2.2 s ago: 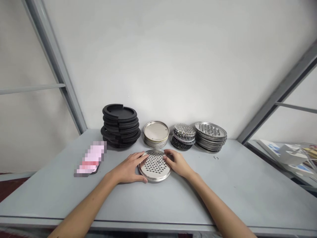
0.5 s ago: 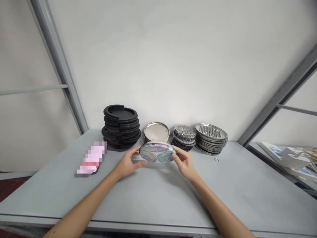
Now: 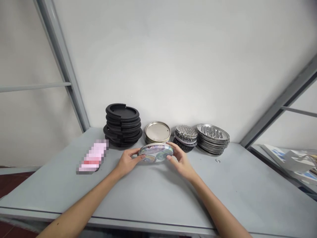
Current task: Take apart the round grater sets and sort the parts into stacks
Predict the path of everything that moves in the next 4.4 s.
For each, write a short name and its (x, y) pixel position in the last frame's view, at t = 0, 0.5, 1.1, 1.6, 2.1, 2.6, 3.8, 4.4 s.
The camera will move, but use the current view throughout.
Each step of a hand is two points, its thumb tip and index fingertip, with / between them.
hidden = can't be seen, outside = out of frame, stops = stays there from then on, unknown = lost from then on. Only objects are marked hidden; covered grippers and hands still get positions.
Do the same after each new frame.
round steel grater tin: (156, 153) (156, 157) (157, 160) (156, 162) (157, 161) (169, 162) (177, 166) (177, 166)
left hand: (145, 155)/(146, 151) (149, 167)/(149, 147) (148, 169)/(155, 159) (150, 173)/(155, 157) (149, 168)/(152, 155) (148, 168)/(150, 157) (116, 118)/(119, 114) (113, 116)/(116, 113)
right hand: (168, 155)/(165, 145) (168, 162)/(162, 155) (168, 162)/(163, 152) (165, 170)/(162, 158) (162, 170)/(160, 160) (171, 175)/(167, 166) (173, 159)/(170, 158) (174, 159)/(170, 158)

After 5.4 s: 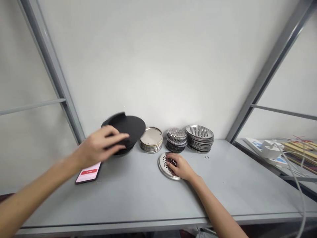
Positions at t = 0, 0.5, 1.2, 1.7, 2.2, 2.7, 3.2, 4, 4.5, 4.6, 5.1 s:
round steel grater tin: (171, 166) (175, 166) (176, 162) (164, 163) (162, 165) (156, 170) (155, 170) (155, 170) (154, 170) (154, 170) (154, 166)
black round plastic holder: (124, 130) (143, 165) (147, 166) (149, 167) (150, 168) (153, 171) (155, 172) (155, 172) (154, 171) (154, 171) (153, 168)
left hand: (121, 145)/(129, 138) (141, 181)/(147, 173) (145, 183)/(150, 176) (148, 169)/(149, 157) (148, 182)/(150, 162) (147, 188)/(148, 157) (146, 190)/(148, 158) (145, 187)/(146, 157) (146, 190)/(147, 160) (147, 191)/(148, 160) (148, 177)/(148, 161)
right hand: (168, 162)/(165, 159) (171, 167)/(170, 162) (173, 170)/(167, 161) (163, 179)/(155, 171) (170, 161)/(169, 154) (164, 182)/(162, 158) (164, 185)/(162, 158) (163, 186)/(161, 158) (162, 186)/(161, 159) (162, 186)/(161, 159) (163, 179)/(161, 159)

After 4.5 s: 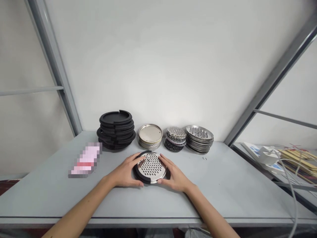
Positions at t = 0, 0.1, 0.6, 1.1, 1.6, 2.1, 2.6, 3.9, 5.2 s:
round steel grater tin: (152, 167) (151, 167) (152, 163) (150, 162) (150, 163) (153, 165) (196, 165) (199, 167) (208, 169)
black round plastic holder: (151, 169) (151, 168) (150, 165) (148, 164) (148, 165) (151, 167) (193, 166) (196, 169) (206, 171)
left hand: (142, 186)/(144, 156) (142, 188)/(145, 157) (144, 174)/(146, 157) (143, 169)/(144, 157) (143, 171)/(144, 158) (144, 174)/(145, 155) (140, 162)/(145, 158) (141, 164)/(144, 166) (143, 164)/(145, 162)
right hand: (158, 184)/(159, 156) (158, 184)/(159, 156) (159, 177)/(159, 157) (161, 171)/(160, 156) (163, 170)/(160, 156) (162, 175)/(156, 164) (205, 178)/(197, 168) (189, 176)/(184, 163) (163, 156)/(159, 155)

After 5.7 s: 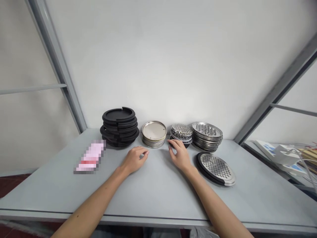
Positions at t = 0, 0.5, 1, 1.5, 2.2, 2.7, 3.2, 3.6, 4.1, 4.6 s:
shallow silver tin tray: (154, 130) (154, 130) (155, 133) (161, 150) (158, 165) stops
thin perforated metal disc: (182, 129) (182, 129) (182, 129) (182, 129) (182, 129) (182, 129) (181, 128) (181, 126) (177, 124) (153, 150)
left hand: (148, 151)/(150, 154) (145, 149)/(148, 145) (146, 147)/(143, 134) (150, 158)/(156, 158) (154, 182)/(155, 170) (150, 174)/(154, 162) (153, 178)/(155, 162) (152, 174)/(155, 164) (150, 166)/(153, 161) (140, 150)/(142, 150)
right hand: (170, 147)/(166, 140) (156, 140)/(152, 139) (160, 138)/(154, 136) (172, 143)/(167, 142) (160, 154)/(157, 155) (183, 138)/(182, 133) (180, 140)/(183, 133) (182, 139)/(185, 130) (182, 138)/(183, 129) (166, 153)/(162, 154)

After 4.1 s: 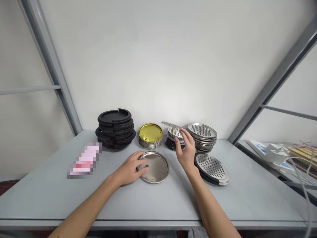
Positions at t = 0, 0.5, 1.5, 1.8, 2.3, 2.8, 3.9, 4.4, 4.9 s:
thin perforated metal disc: (173, 126) (150, 152) (154, 160) (154, 161) (154, 162) (153, 162) (151, 165) stops
left hand: (146, 169)/(149, 163) (136, 152)/(138, 152) (144, 163)/(144, 164) (145, 167)/(144, 170) (146, 170)/(145, 172) (145, 170)/(145, 170) (145, 181)/(147, 158) stops
right hand: (177, 139)/(179, 130) (162, 154)/(157, 155) (159, 160)/(158, 148) (163, 164)/(160, 150) (162, 165)/(160, 152) (161, 169)/(159, 154) (162, 171)/(157, 154) (161, 168)/(156, 155) (160, 167)/(156, 155)

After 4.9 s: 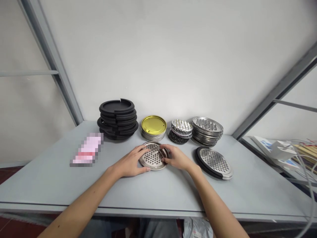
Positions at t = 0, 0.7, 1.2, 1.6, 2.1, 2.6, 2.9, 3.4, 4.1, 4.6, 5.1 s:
shallow silver tin tray: (153, 156) (153, 156) (153, 156) (153, 156) (152, 156) (153, 155) (153, 158) (157, 163) stops
thin perforated metal disc: (154, 155) (153, 156) (153, 156) (153, 156) (153, 155) (153, 155) (152, 157) (157, 163) stops
left hand: (148, 170)/(150, 150) (149, 171)/(150, 145) (149, 170)/(149, 146) (149, 171)/(148, 146) (149, 172)/(148, 142) (149, 172)/(147, 139) (149, 174)/(149, 145) (150, 176)/(150, 152) (150, 178)/(150, 152) (150, 178)/(150, 152) (147, 175)/(149, 151)
right hand: (163, 159)/(159, 147) (162, 155)/(161, 144) (161, 156)/(161, 153) (162, 152)/(161, 151) (165, 149)/(162, 148) (164, 149)/(161, 150) (164, 153)/(160, 153) (167, 153)/(160, 153) (161, 153)/(157, 151) (159, 151)/(159, 156) (162, 147)/(160, 154)

